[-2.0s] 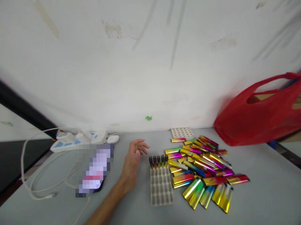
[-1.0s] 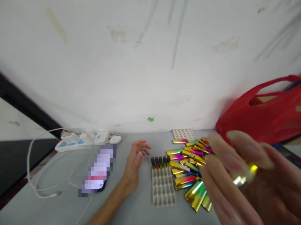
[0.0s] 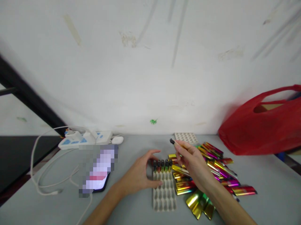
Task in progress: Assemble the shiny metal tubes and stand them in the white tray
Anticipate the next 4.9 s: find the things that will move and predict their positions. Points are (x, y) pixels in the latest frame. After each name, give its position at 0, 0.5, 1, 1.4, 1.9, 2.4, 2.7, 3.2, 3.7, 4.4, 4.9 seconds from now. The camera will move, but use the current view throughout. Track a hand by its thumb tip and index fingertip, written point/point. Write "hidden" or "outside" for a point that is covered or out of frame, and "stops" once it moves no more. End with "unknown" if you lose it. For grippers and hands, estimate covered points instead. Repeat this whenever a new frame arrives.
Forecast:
white slotted tray: (164, 191) (164, 191) (164, 191) (163, 188) (163, 189) (159, 186) (161, 182) (163, 182) stops
shiny orange-gold metal tube: (179, 146) (183, 149) (185, 148) (185, 150) (185, 150) (185, 150) (185, 149) (184, 151) (181, 155) (181, 155) (179, 156)
left hand: (160, 185)/(161, 152) (161, 186)/(160, 153) (162, 183)/(160, 153) (161, 181)/(159, 152) (159, 182)/(159, 154) (156, 178)/(157, 157) (157, 175)/(156, 157) (160, 174)/(157, 154) stops
right hand: (176, 144)/(173, 144) (184, 139)/(177, 147) (187, 137)/(180, 152) (185, 139)/(181, 154) (185, 139)/(181, 154) (184, 139)/(181, 154) (184, 139)/(181, 154) (183, 140)/(180, 155) (177, 149)/(184, 162) (177, 149)/(183, 163) (175, 149)/(181, 165)

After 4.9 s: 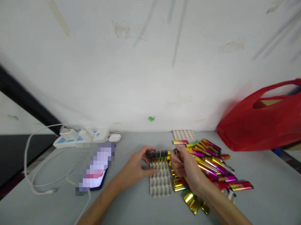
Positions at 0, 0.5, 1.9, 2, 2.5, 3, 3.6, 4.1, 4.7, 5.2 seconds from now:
shiny orange-gold metal tube: (177, 153) (177, 151) (151, 167) (151, 166) (151, 164) stops
right hand: (173, 146)/(179, 162) (177, 141)/(169, 150) (155, 171)/(149, 164) (155, 170)/(149, 164) (160, 169)/(149, 163) (173, 150)/(169, 148) (174, 154)/(169, 151) (174, 153)/(174, 151) (174, 154)/(171, 151) (174, 155)/(173, 153)

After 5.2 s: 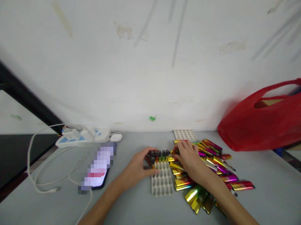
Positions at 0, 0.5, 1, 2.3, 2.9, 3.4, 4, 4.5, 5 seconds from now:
shiny green-gold metal tube: (175, 151) (177, 147) (186, 143) (188, 148) (189, 147) (183, 148) stops
right hand: (175, 155)/(174, 153) (175, 147)/(174, 146) (179, 138)/(179, 140) (184, 136)/(184, 156) (187, 136)/(185, 154) (176, 145)/(177, 148) (176, 147)/(178, 151) (177, 146)/(179, 150) (180, 149)/(179, 150)

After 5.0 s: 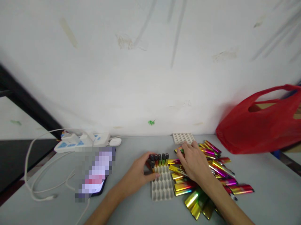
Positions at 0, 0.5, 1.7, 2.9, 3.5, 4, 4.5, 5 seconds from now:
shiny green-gold metal tube: (182, 151) (181, 152) (179, 155) (177, 158) (165, 162) (158, 168) stops
right hand: (179, 152)/(179, 154) (177, 151)/(178, 155) (174, 150)/(181, 164) (173, 147)/(176, 165) (162, 164)/(160, 161) (156, 172)/(153, 166) (156, 169)/(153, 164) (180, 149)/(182, 148)

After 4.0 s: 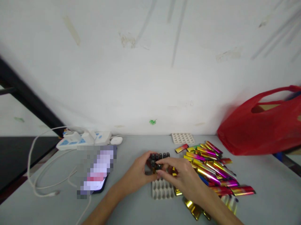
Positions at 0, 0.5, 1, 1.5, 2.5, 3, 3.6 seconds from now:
shiny red-gold metal tube: (182, 148) (182, 148) (182, 148) (181, 148) (176, 150) (175, 151) (181, 152)
right hand: (157, 171)/(154, 165) (157, 168)/(154, 163) (181, 148)/(184, 148) (177, 152)/(182, 148) (175, 153)/(170, 147) (171, 151)/(172, 156) (179, 143)/(181, 160)

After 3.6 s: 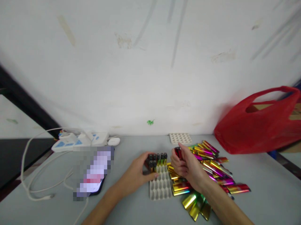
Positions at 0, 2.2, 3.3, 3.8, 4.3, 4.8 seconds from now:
shiny red-gold metal tube: (178, 153) hidden (159, 165) stops
shiny magenta-gold metal tube: (174, 161) (174, 161) (174, 161) (174, 161) (176, 162) (177, 147)

